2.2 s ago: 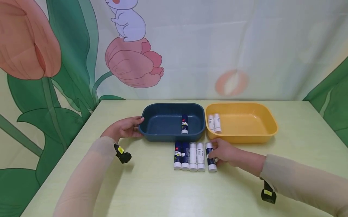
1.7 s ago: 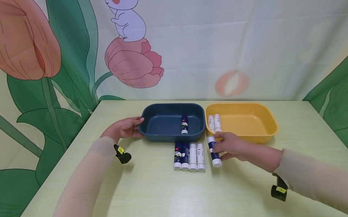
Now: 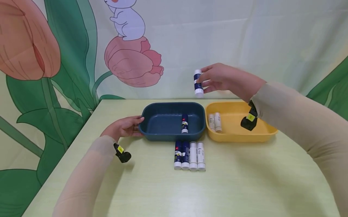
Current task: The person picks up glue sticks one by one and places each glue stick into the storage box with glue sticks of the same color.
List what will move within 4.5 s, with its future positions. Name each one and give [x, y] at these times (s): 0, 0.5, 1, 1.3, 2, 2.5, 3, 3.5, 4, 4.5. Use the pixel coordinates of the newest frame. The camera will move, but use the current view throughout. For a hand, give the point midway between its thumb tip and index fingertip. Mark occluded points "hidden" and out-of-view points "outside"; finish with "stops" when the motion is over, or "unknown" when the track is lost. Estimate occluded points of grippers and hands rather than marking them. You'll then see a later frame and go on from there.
navy glue stick with white ends: [198, 83] [190, 95] [190, 110] [191, 115] [191, 122] stops
right hand: [191, 80] [183, 91] [183, 105] [183, 113] [183, 117] [181, 119] [181, 113] [189, 92] [199, 106] [199, 130]

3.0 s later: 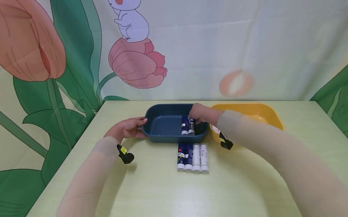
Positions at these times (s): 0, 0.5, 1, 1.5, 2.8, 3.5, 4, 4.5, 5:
white glue stick: [204, 159] [204, 159] [204, 159] [204, 159] [204, 159] [204, 158] [207, 157] [208, 157] [217, 154]
right hand: [184, 115] [193, 94] [203, 107] [203, 132] [201, 148] [197, 148] [198, 146] [199, 146] [206, 142]

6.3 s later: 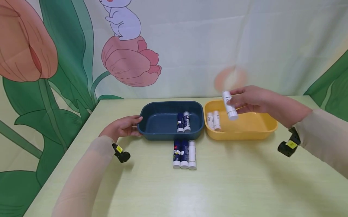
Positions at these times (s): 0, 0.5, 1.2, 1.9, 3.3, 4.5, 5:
white glue stick: [230, 105] [231, 96] [225, 104] [225, 114] [223, 122] stops
right hand: [217, 100] [218, 93] [213, 100] [212, 112] [212, 116] [220, 104] [203, 126]

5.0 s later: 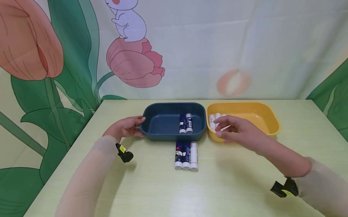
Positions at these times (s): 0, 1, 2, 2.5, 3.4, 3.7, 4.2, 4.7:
white glue stick: [194, 156] [194, 156] [195, 156] [197, 155] [203, 152] [208, 151] [222, 141] [232, 122]
right hand: [206, 127] [191, 143] [189, 146] [190, 145] [195, 141] [199, 139] [212, 129] [220, 114]

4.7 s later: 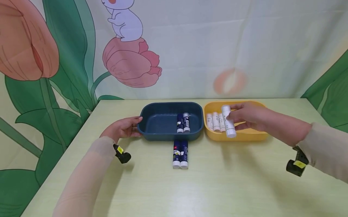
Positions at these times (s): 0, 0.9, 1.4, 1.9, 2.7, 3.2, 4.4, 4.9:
white glue stick: [228, 121] [236, 97] [235, 95] [231, 105] [230, 116] [229, 120] stops
right hand: [217, 113] [222, 91] [222, 91] [219, 100] [218, 113] [217, 117] [218, 116] [220, 104]

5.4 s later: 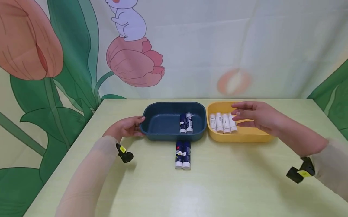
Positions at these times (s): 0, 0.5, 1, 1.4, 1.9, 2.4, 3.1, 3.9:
navy glue stick with white base: [186, 156] [186, 156] [186, 156] [186, 156] [187, 155] [187, 155] [188, 155] [195, 150]
right hand: [222, 110] [198, 135] [185, 144] [186, 142] [184, 143] [184, 144] [183, 144] [188, 139]

